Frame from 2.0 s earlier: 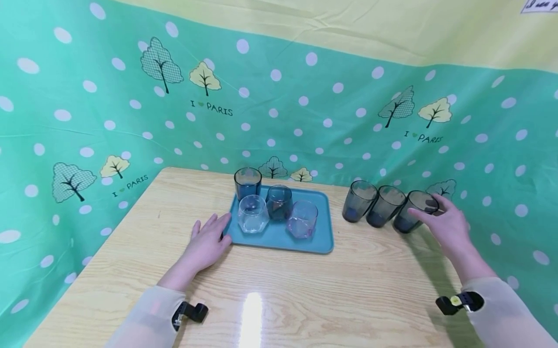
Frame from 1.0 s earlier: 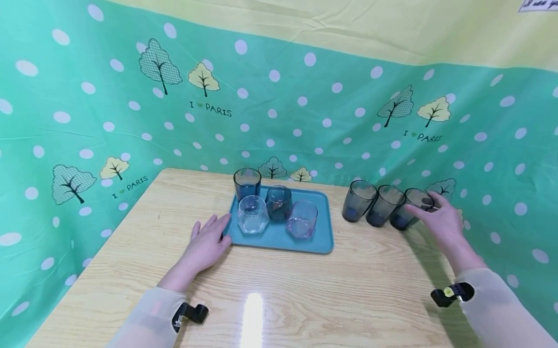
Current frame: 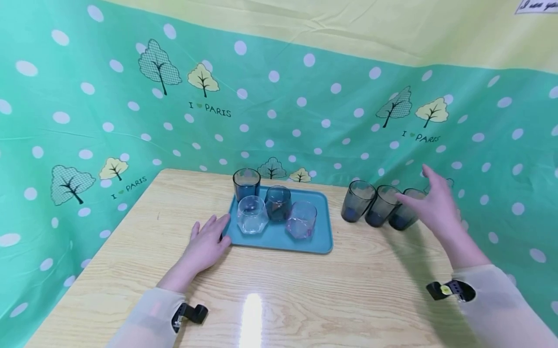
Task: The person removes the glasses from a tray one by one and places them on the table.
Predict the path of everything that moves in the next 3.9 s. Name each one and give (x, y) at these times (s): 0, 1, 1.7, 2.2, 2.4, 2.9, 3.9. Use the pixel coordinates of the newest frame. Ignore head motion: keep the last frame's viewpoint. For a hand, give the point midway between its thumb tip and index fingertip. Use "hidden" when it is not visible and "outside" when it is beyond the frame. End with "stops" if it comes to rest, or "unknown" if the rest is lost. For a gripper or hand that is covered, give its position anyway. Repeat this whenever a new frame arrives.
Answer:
right hand: (410, 177) (329, 161) (283, 162) (265, 164) (261, 165) (253, 169) (245, 176)

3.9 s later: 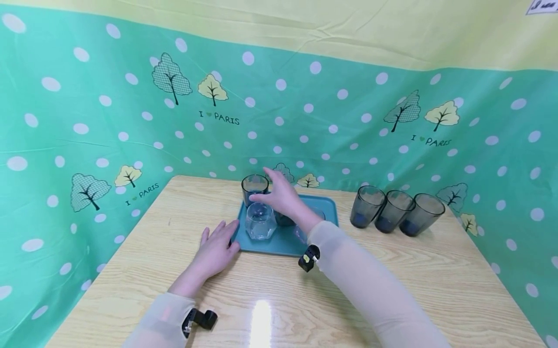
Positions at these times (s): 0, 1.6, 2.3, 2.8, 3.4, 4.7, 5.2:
tall smoky blue glass: (255, 189) (255, 189) (255, 189) (257, 188) (270, 176) (335, 181) (366, 192)
right hand: (253, 181) (250, 184) (249, 184) (252, 181) (264, 163) (334, 165) (368, 176)

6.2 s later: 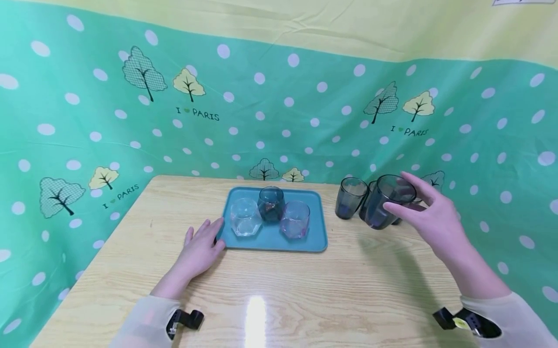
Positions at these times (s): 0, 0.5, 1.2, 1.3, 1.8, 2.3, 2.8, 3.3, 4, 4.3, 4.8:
tall smoky blue glass: (388, 201) (404, 208) (424, 214) (426, 214) (435, 214) (439, 212) (434, 209) stops
right hand: (394, 186) (411, 192) (432, 198) (434, 199) (448, 199) (453, 198) (448, 195) (442, 195) (442, 194) (442, 194) (447, 192)

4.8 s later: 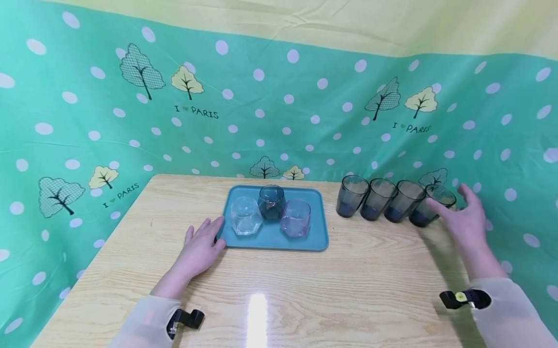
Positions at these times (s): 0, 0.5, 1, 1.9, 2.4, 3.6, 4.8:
right hand: (450, 190) (443, 176) (413, 170) (362, 167) (334, 176) (301, 201) (297, 210)

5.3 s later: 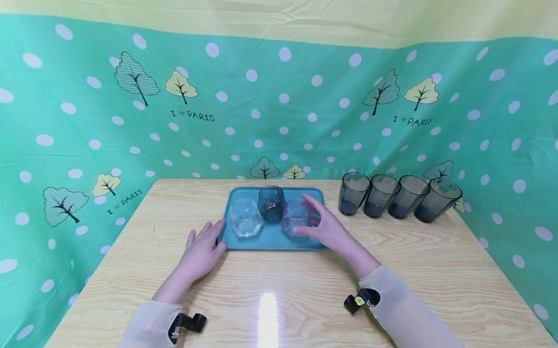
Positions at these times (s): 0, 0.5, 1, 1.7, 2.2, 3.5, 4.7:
short pink faceted glass: (296, 218) (297, 219) (297, 219) (297, 219) (297, 219) (297, 220) (308, 218)
right hand: (296, 212) (296, 212) (296, 213) (295, 214) (295, 215) (294, 215) (308, 211)

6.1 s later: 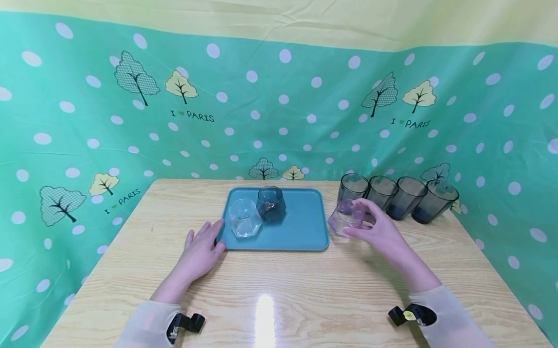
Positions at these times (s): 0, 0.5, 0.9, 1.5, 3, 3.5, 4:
right hand: (347, 214) (351, 217) (352, 218) (353, 219) (363, 207) (359, 195) (324, 195)

